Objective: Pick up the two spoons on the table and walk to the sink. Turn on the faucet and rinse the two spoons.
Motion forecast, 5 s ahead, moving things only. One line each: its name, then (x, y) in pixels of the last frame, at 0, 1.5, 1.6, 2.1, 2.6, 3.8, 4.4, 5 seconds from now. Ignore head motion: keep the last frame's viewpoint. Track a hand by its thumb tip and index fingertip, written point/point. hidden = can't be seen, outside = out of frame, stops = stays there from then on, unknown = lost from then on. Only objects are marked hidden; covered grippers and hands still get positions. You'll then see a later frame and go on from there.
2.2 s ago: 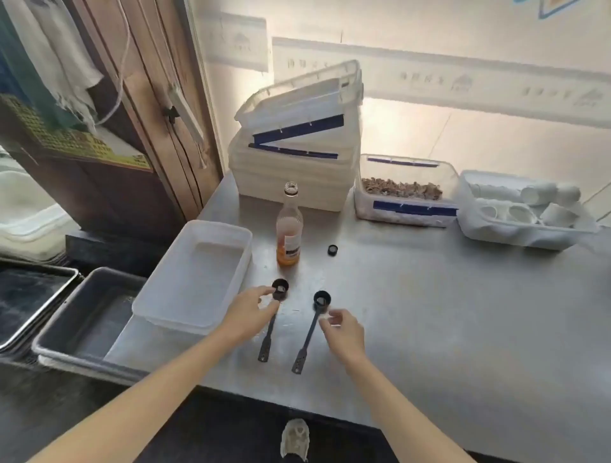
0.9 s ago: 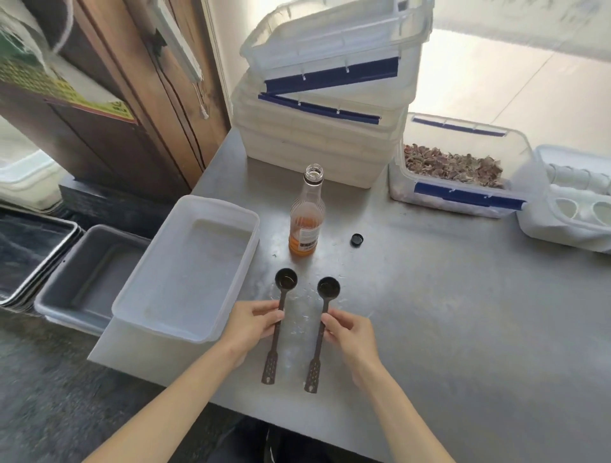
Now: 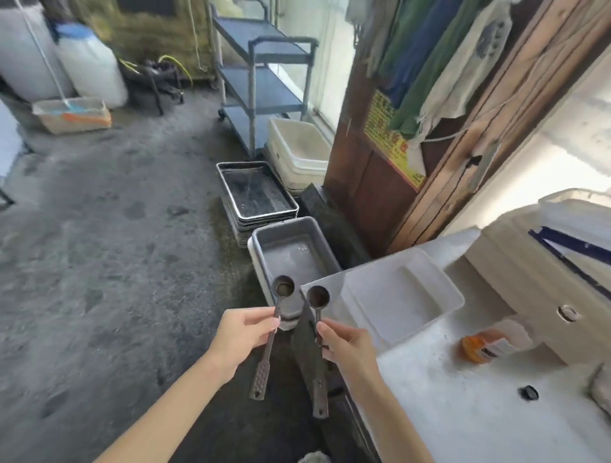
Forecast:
black long-handled measuring spoon: (271, 337) outside outside hidden hidden outside outside outside
black long-handled measuring spoon: (319, 350) outside outside hidden hidden outside outside outside
left hand: (276, 325)/(280, 313) outside outside unknown
right hand: (315, 324)/(313, 327) outside outside unknown

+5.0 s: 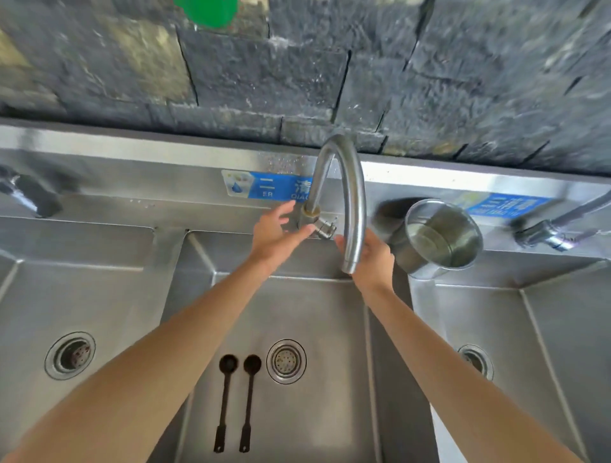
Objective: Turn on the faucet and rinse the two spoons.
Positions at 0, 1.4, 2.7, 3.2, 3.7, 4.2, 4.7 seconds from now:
black long-handled measuring spoon: (249, 403) (249, 403) (249, 403) (248, 401) (278, 395) (293, 425) (301, 429)
left hand: (315, 228)/(295, 203) (314, 223)/(307, 203) (254, 354)/(246, 336) (247, 399)/(245, 389) (276, 392)/(282, 384) (296, 422)/(303, 411) (306, 432)/(313, 416)
right hand: (341, 239)/(350, 232) (337, 226)/(336, 220) (279, 351)/(280, 340) (254, 392)/(254, 390) (282, 385)/(280, 379) (299, 409)/(295, 407) (326, 384)/(325, 380)

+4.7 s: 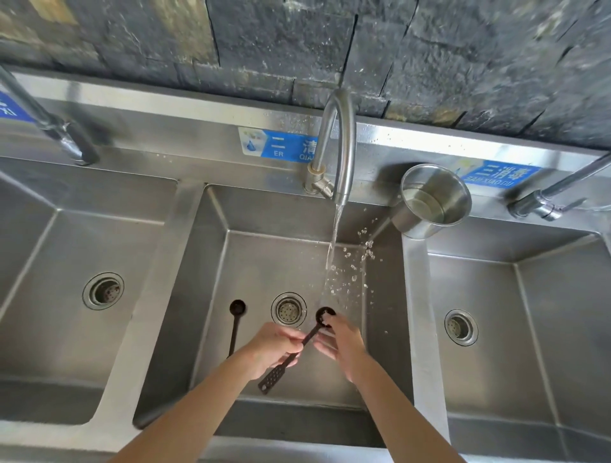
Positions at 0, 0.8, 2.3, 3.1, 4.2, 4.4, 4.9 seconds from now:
black long-handled measuring spoon: (298, 349) (284, 330) (277, 318) (278, 327) (311, 303) (327, 301) (360, 300)
left hand: (302, 350)/(308, 341) (265, 341)/(267, 342) (240, 324)/(239, 319) (236, 330)/(234, 330) (271, 319)/(267, 303) (286, 320)/(284, 302) (315, 319)/(313, 303)
right hand: (321, 318)/(321, 316) (317, 319)/(316, 304) (322, 310)/(320, 302) (312, 316)/(312, 316) (354, 306)/(352, 290) (373, 305)/(369, 287) (405, 302)/(403, 287)

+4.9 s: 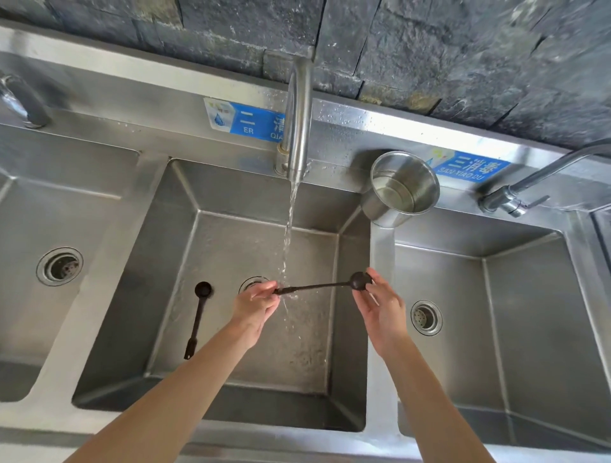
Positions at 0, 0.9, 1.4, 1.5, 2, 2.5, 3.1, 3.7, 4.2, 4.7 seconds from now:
black long-handled measuring spoon: (198, 320) (198, 320) (198, 320) (198, 320) (198, 320) (198, 320) (198, 320) (197, 319) (242, 307) (279, 292)
black long-handled measuring spoon: (322, 285) (259, 289) (227, 309) (234, 313) (281, 336) (297, 345) stops
left hand: (277, 303)/(276, 287) (216, 287)/(215, 282) (196, 276)/(191, 280) (202, 283)/(198, 286) (255, 359)/(255, 355) (284, 374)/(283, 373) (233, 342)/(229, 328) (196, 328)/(196, 322) (228, 321)/(231, 319) (254, 309)/(257, 302)
right hand: (366, 289)/(366, 274) (303, 291)/(298, 301) (268, 331)/(259, 345) (273, 335)/(266, 347) (313, 315)/(311, 313) (316, 312)/(315, 310) (283, 330)/(283, 329) (197, 312)/(202, 312) (248, 304)/(249, 303) (288, 285)/(289, 282)

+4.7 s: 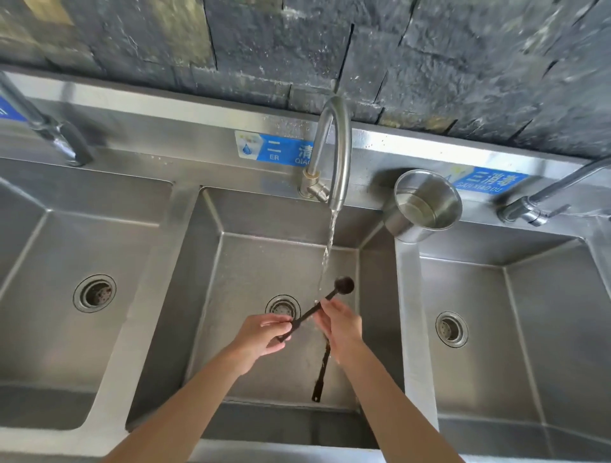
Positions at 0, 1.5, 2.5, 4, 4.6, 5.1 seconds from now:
black long-handled measuring spoon: (313, 311) (271, 318) (272, 316) (347, 301) (316, 342) (294, 352)
left hand: (290, 329)/(292, 322) (230, 323)/(232, 314) (231, 321)/(234, 318) (307, 314)/(309, 301) (307, 372)/(310, 358) (284, 378)/(286, 367)
right hand: (321, 304)/(321, 301) (303, 314)/(309, 306) (313, 307)/(314, 298) (396, 302)/(393, 284) (339, 302)/(340, 299) (327, 350)/(328, 355)

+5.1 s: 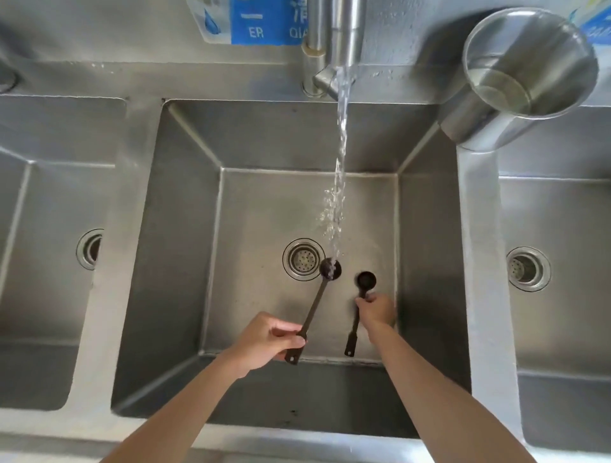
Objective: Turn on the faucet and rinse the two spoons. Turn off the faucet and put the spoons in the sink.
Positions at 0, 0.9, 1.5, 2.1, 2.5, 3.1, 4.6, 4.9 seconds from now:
black long-handled measuring spoon: (314, 309) (289, 315) (289, 317) (295, 308) (282, 306) (407, 353) (472, 293) (470, 295)
black long-handled measuring spoon: (358, 314) (345, 322) (352, 312) (349, 329) (405, 349) (587, 377) (494, 310) (498, 310)
left hand: (303, 343)/(305, 327) (286, 353)/(291, 348) (278, 358)/(297, 350) (282, 349)/(289, 326) (255, 333)/(260, 338) (382, 400)/(386, 413) (470, 322)/(466, 314) (466, 323)/(465, 314)
right hand: (358, 301)/(360, 307) (336, 292)/(337, 307) (359, 293)/(353, 290) (334, 293)/(340, 287) (397, 316)/(396, 330) (551, 314)/(561, 309) (497, 302)/(495, 298) (503, 299)/(500, 298)

